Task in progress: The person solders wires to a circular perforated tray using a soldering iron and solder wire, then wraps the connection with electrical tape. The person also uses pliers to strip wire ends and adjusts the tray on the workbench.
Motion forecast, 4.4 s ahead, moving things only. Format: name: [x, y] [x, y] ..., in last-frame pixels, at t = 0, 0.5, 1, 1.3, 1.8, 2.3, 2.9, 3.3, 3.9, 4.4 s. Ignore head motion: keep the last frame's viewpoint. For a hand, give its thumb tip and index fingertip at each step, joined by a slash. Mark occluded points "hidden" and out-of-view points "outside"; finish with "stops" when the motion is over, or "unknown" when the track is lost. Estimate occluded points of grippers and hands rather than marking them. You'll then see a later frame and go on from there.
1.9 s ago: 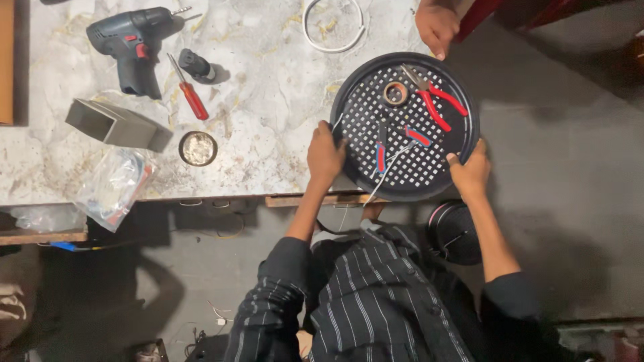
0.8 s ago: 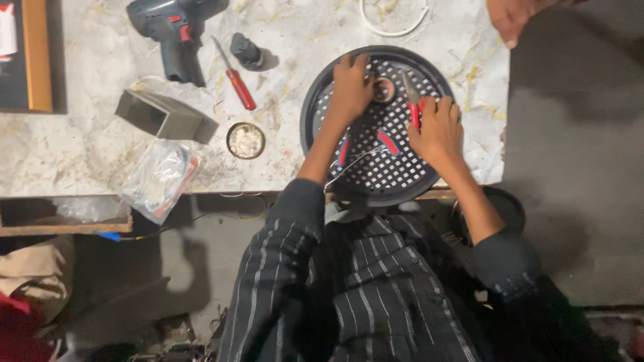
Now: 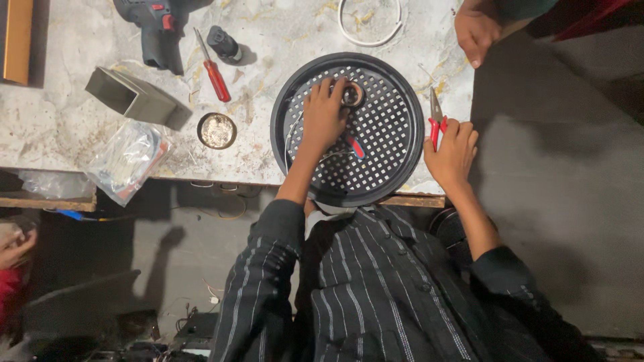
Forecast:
roll of electrical tape: [351, 96] [351, 96] [388, 72] [415, 63] stops
red and blue wire stripper: [348, 143] [348, 143] [348, 143] [348, 143] [374, 106] [418, 131] [382, 41] stops
long white wire: [291, 136] [315, 97] [288, 107] [281, 94] [271, 73] [299, 64] [293, 76] stops
bent white two-strand wire: [327, 156] [327, 156] [327, 156] [327, 156] [327, 156] [327, 156] [299, 177] [305, 175] [294, 176] [276, 173]
left hand: [343, 112]/[343, 77] [304, 136]/[299, 113] [290, 115]/[289, 105] [281, 98]/[281, 89] [268, 75]/[265, 63] [308, 90]/[303, 67] [339, 156]/[336, 146] [334, 137]/[330, 132] [348, 152]/[344, 147] [287, 140]/[289, 139]
right hand: [428, 142]/[446, 124] [411, 133]/[419, 113] [393, 93]/[390, 82] [403, 91]/[403, 79] [390, 115]/[389, 108] [439, 135]/[436, 132] [405, 36]/[404, 35] [372, 152]/[363, 149] [354, 148]/[354, 146] [297, 145]/[298, 138]

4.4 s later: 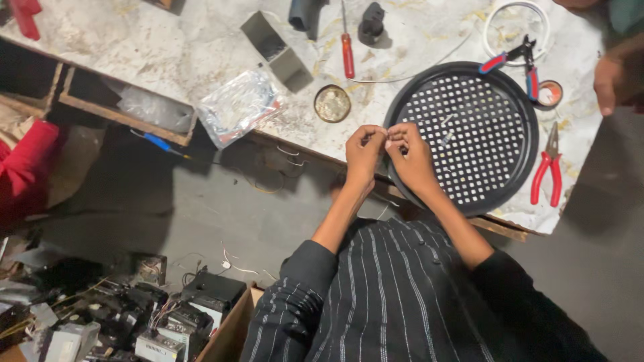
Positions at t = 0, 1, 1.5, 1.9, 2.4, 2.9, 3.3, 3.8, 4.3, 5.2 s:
bent white two-strand wire: [382, 161] [402, 174] [400, 175] [399, 172] [399, 168] [380, 155] [374, 137] [382, 128] [390, 155] [409, 155]
small round flux tin: [332, 104] [373, 140] [374, 143] [374, 140] [342, 117] [344, 111] [359, 121] [350, 118] [344, 118] [344, 118]
left hand: [382, 132]/[382, 132] [376, 160]/[361, 118] [378, 163]/[367, 122] [370, 162]/[367, 123] [348, 137]/[327, 119] [358, 125]/[323, 97] [366, 132]/[341, 103] [361, 129]/[328, 99] [304, 179]/[286, 176] [179, 134]/[187, 136]
right hand: [390, 140]/[394, 133] [388, 136]/[393, 134] [385, 137]/[394, 132] [385, 135]/[398, 125] [401, 136]/[398, 131] [362, 112]/[364, 106] [361, 107]/[373, 97] [371, 115]/[381, 107] [391, 125]/[388, 120] [421, 125]/[433, 115]

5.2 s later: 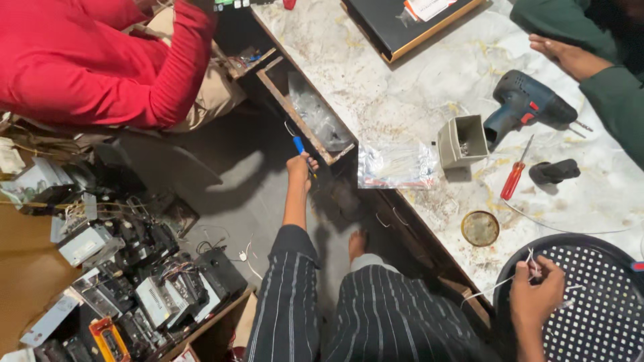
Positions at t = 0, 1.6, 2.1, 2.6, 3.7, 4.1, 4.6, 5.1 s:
bent white two-strand wire: [498, 285] hidden hidden hidden [510, 273] stops
blue-handled soldering iron: [303, 154] hidden hidden [437, 207] [547, 357] [543, 350] [539, 339] [540, 338]
yellow solder wire spool: hidden outside hidden hidden [425, 179] stops
left hand: [309, 142]/[313, 147] outside unknown

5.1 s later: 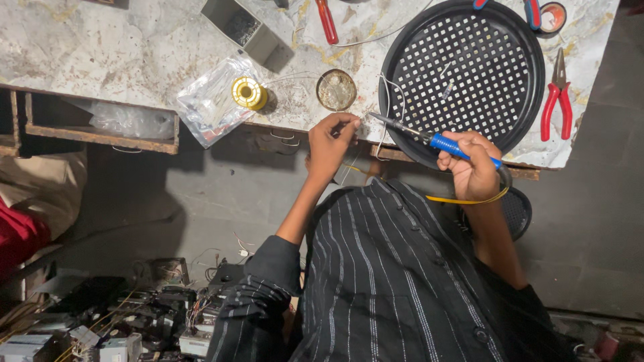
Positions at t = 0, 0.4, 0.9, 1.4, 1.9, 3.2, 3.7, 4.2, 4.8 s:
bent white two-strand wire: [388, 107] [388, 107] [388, 107] [388, 107] [388, 107] [386, 141] [394, 134] [383, 133] [384, 133]
blue-handled soldering iron: [438, 142] [438, 141] [437, 143] [550, 124] [588, 118] [583, 127] [575, 109] [571, 109] [566, 111]
left hand: [357, 122]/[356, 120] [358, 123]/[357, 122] [358, 122]/[358, 121] [365, 125]/[358, 107] [436, 96]/[428, 93] [425, 110]/[421, 111] [428, 113]/[423, 110] [422, 116]/[422, 109] [414, 125]/[418, 109]
right hand: [468, 143]/[450, 138] [468, 144]/[449, 139] [467, 145]/[447, 140] [589, 169]/[553, 137] [580, 149]/[576, 143] [583, 150]/[571, 150] [582, 135]/[569, 134] [578, 132]/[568, 129] [573, 134]/[565, 131]

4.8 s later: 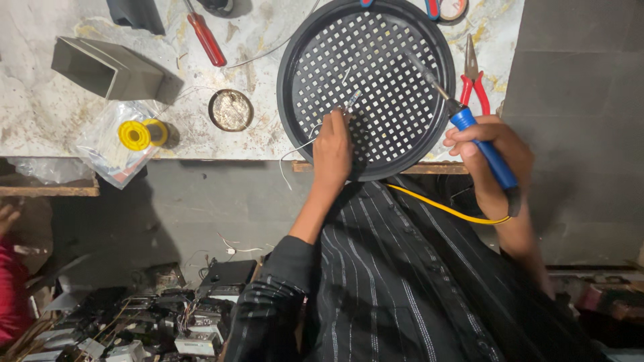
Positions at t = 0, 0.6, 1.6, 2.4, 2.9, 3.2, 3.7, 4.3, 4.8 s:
bent white two-strand wire: [300, 148] [296, 169] [293, 166] [311, 159] [312, 160] [312, 161] [312, 161] [308, 163] [304, 166]
blue-handled soldering iron: [460, 117] [443, 105] [359, 96] [419, 127] [411, 118] [407, 116] stops
left hand: [341, 128]/[340, 112] [326, 105]/[327, 109] [346, 122]/[349, 121] [352, 110]/[351, 117] [352, 112]/[352, 117] [352, 113]/[352, 117] [352, 110]/[351, 117] [348, 112]/[347, 112] [347, 110]/[347, 109]
right hand: [467, 142]/[462, 137] [447, 133]/[439, 125] [358, 120]/[355, 113] [427, 130]/[423, 124] [418, 117]/[412, 116] [413, 113]/[408, 113] stops

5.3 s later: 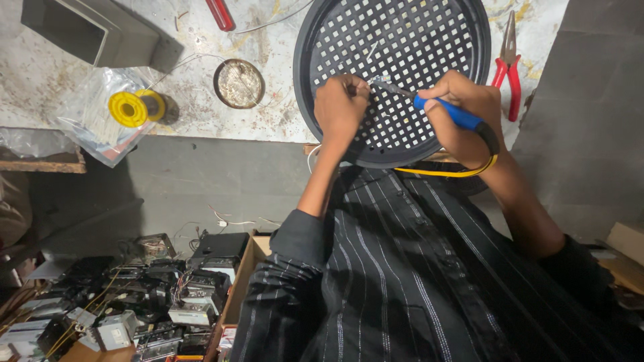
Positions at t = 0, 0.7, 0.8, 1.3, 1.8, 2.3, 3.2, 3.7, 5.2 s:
blue-handled soldering iron: [427, 102] [422, 97] [420, 95] [416, 94] [417, 94] [419, 94] [448, 79] [441, 72] [389, 74]
right hand: [432, 99]/[429, 98] [419, 96]/[419, 93] [418, 97]/[419, 93] [412, 99]/[414, 93] [415, 93]/[416, 91] [420, 93]/[421, 91] [452, 103]/[453, 85] [421, 104]/[426, 91] [393, 105]/[385, 90]

